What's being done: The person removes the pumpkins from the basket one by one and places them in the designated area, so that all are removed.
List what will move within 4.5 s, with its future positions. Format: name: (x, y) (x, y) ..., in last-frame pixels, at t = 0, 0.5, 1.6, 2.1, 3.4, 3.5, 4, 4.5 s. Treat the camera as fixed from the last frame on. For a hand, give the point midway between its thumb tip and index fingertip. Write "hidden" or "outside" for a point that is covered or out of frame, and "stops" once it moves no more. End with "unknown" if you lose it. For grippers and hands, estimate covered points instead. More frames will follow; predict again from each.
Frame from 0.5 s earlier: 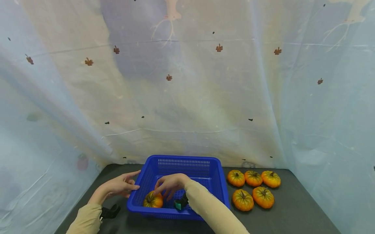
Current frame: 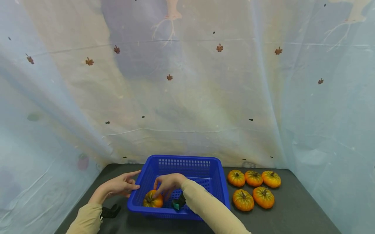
small orange pumpkin: (154, 200) (153, 199) (178, 180) (198, 171) (250, 178) (255, 179) (277, 186) hidden
right hand: (151, 195) (151, 195) (178, 175) (199, 166) (254, 173) (259, 174) (281, 182) unknown

